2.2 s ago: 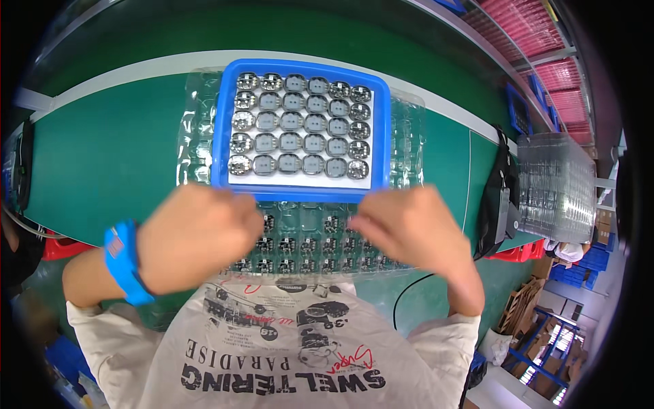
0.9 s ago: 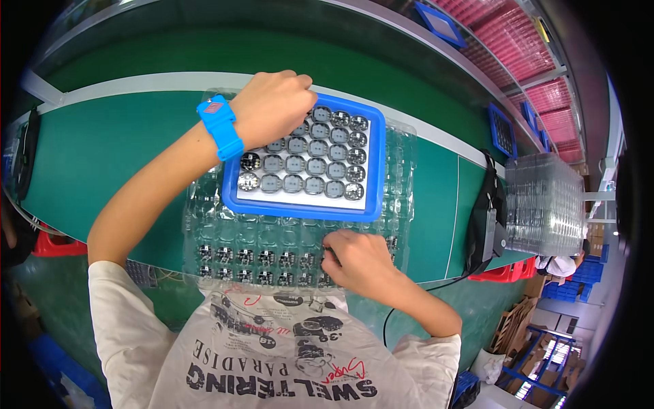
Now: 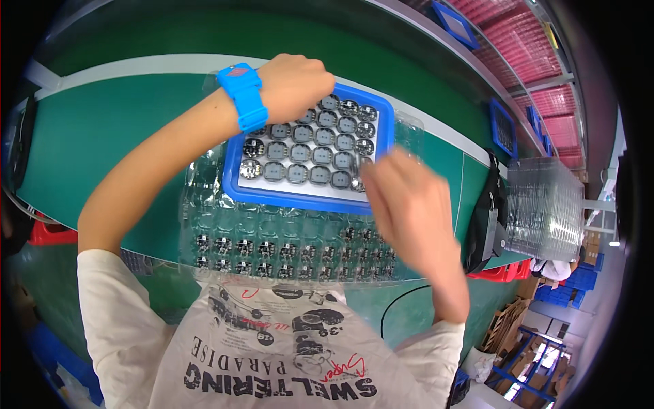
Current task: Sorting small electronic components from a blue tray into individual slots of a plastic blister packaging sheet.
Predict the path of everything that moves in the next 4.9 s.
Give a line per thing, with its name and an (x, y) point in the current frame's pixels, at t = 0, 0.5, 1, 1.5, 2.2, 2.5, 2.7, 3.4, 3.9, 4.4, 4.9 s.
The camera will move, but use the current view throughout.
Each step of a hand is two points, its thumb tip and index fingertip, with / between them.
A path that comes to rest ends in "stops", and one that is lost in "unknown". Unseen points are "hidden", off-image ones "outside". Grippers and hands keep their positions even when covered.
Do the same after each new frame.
small round circuit board: (359, 170) hidden hidden hidden (339, 110) stops
small round circuit board: (349, 233) (349, 233) (349, 233) (349, 233) (330, 174) (319, 144) (311, 122) hidden hidden hidden (301, 122)
small round circuit board: (397, 238) (397, 238) (397, 238) (397, 238) (398, 243) (404, 221) (373, 138) (348, 134) (349, 135) (353, 132) (362, 136)
left hand: (301, 100)/(297, 98) (306, 99)/(306, 98) (307, 99)/(310, 98) (312, 100)/(312, 97) (349, 262)/(348, 261) (343, 214)/(353, 207) (293, 131)/(294, 125) (279, 126)/(275, 124) (271, 130)/(274, 130) (283, 123)/(279, 117) (360, 260)/(362, 257)
right hand: (364, 180)/(370, 179) (350, 107)/(347, 104) (351, 110)/(345, 106) (346, 111)/(342, 107) (404, 256)/(408, 251) (413, 226)/(414, 223) (390, 157)/(390, 150) (356, 145)/(358, 140) (355, 147)/(357, 142) (369, 143)/(372, 131) (390, 253)/(394, 248)

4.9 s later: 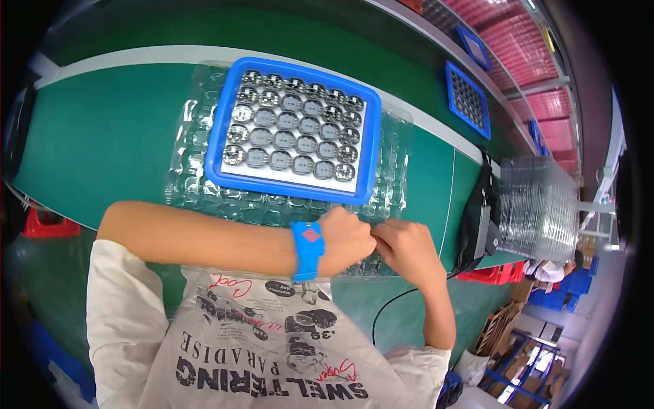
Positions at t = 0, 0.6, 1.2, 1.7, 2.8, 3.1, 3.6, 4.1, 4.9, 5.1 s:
small round circuit board: (188, 231) (188, 231) (188, 231) (188, 231) (197, 235) (196, 234) (281, 123) hidden hidden hidden
small round circuit board: (379, 248) (379, 248) (379, 248) (379, 248) (385, 250) (397, 242) (343, 136) (340, 136) (337, 139) (336, 140)
left hand: (342, 249)/(344, 245) (295, 108)/(297, 103) (291, 114)/(291, 112) (287, 117)/(288, 117) (191, 248)/(188, 239) (187, 239)/(183, 235) (267, 131)/(266, 126) (273, 131)/(269, 128) (261, 134)/(262, 136) (260, 132)/(264, 133)
right hand: (374, 242)/(378, 238) (341, 115)/(341, 110) (333, 126)/(328, 118) (333, 135)/(330, 126) (386, 267)/(388, 257) (402, 250)/(403, 246) (364, 153)/(365, 149) (354, 149)/(355, 144) (351, 154)/(351, 148) (348, 153)/(349, 147)

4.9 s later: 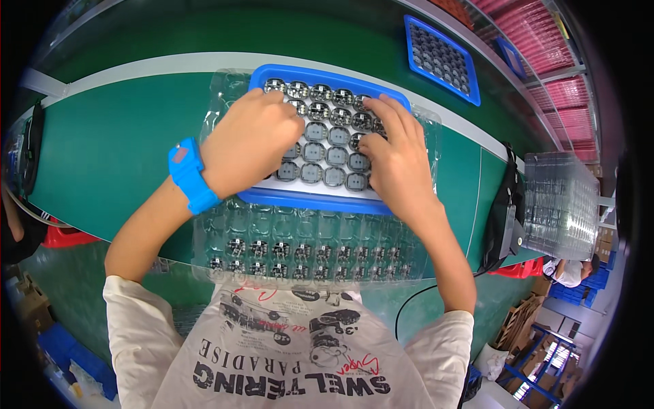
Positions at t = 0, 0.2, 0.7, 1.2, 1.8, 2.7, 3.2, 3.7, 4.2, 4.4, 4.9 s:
small round circuit board: (236, 246) (236, 246) (236, 246) (238, 245) hidden hidden hidden hidden (295, 150) stops
small round circuit board: (394, 253) (394, 253) (394, 253) (397, 253) (363, 162) stops
small round circuit board: (405, 270) (405, 270) (405, 270) (405, 270) (405, 270) (405, 270) (405, 270) (405, 270) (405, 270) (408, 270) (409, 234)
left hand: (276, 140)/(278, 142) (275, 138)/(279, 139) (273, 148)/(271, 145) (227, 263)/(223, 257) (272, 165)/(277, 159) (277, 162)/(281, 162) (281, 162)/(284, 162) (281, 158)/(286, 155) (207, 294)/(204, 279) (212, 295)/(210, 281) (220, 291)/(217, 281)
right hand: (373, 156)/(373, 150) (370, 155)/(370, 149) (386, 182)/(401, 180) (402, 265)/(406, 261) (387, 183)/(388, 180) (383, 181)/(380, 180) (380, 186)/(378, 179) (376, 177)/(375, 176) (414, 296)/(418, 282) (413, 292)/(416, 280) (413, 258)/(416, 246)

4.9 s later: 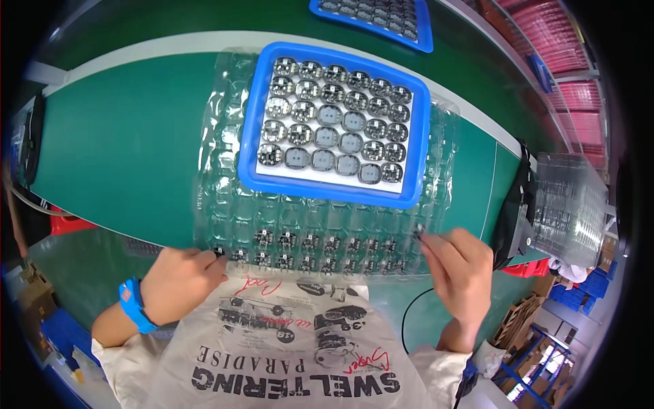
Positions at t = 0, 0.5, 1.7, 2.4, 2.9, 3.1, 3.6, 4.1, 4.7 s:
small round circuit board: (219, 253) (227, 250) (278, 188) (297, 162) (295, 156) stops
small round circuit board: (419, 231) (370, 175) (372, 171) stops
small round circuit board: (240, 256) (240, 256) (240, 256) (240, 256) (239, 255) (239, 254) (237, 260) (328, 115) (329, 115)
left hand: (217, 281)/(214, 271) (214, 267)/(218, 258) (265, 209)/(270, 198) (280, 174)/(284, 167) (235, 260)/(236, 245) (234, 285)/(233, 267) (230, 274)/(228, 267) (311, 133)/(315, 126) (319, 120)/(318, 117)
right hand: (421, 256)/(425, 243) (387, 202)/(390, 198) (388, 198)/(392, 196) (382, 200)/(385, 196) (406, 282)/(420, 272) (407, 293)/(409, 278) (408, 292)/(413, 286) (401, 288)/(404, 281) (401, 288)/(406, 283)

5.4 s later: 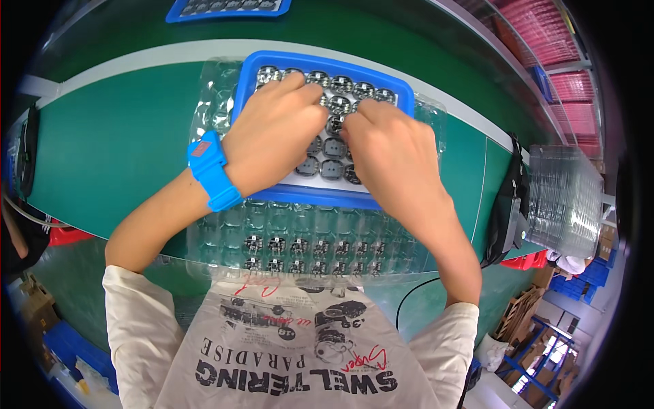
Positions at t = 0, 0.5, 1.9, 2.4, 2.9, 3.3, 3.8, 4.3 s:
small round circuit board: (252, 264) (252, 264) (252, 264) (252, 265) (253, 266) (311, 139) (318, 139) hidden
small round circuit board: (376, 268) (376, 268) (376, 268) (376, 268) (380, 273) (354, 167) (334, 144) (334, 145)
left hand: (301, 128)/(304, 127) (308, 133)/(313, 126) (311, 122)/(318, 117) (241, 276)/(240, 266) (237, 293)/(240, 284) (295, 164)/(297, 157) (301, 150)/(305, 146) (301, 151)/(303, 152)
right hand: (362, 144)/(358, 139) (366, 140)/(361, 135) (360, 134)/(359, 129) (390, 287)/(389, 272) (390, 286)/(394, 280) (376, 176)/(378, 174) (356, 158)/(353, 155) (354, 160)/(352, 157)

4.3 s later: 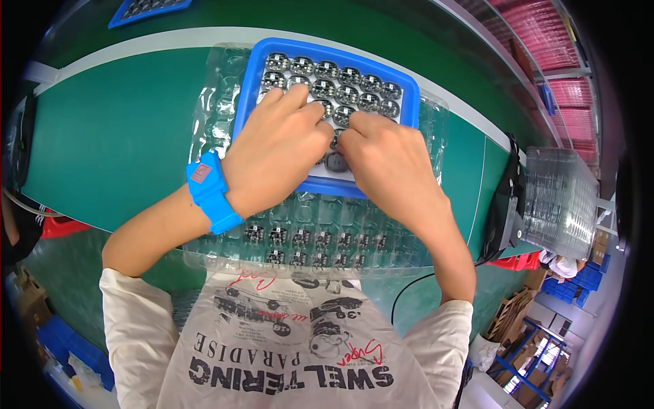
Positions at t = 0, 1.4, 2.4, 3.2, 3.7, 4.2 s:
small round circuit board: (276, 257) (282, 234) (318, 151) hidden hidden hidden
small round circuit board: (359, 261) (365, 264) (337, 167) hidden hidden (339, 153)
left hand: (304, 142)/(307, 143) (266, 260)/(270, 254) (302, 168)/(302, 167) (307, 171)/(308, 167) (306, 179)/(305, 174) (306, 167)/(306, 158)
right hand: (357, 154)/(355, 151) (377, 277)/(381, 272) (355, 190)/(355, 185) (359, 185)/(359, 180) (354, 186)/(355, 182) (353, 176)/(357, 171)

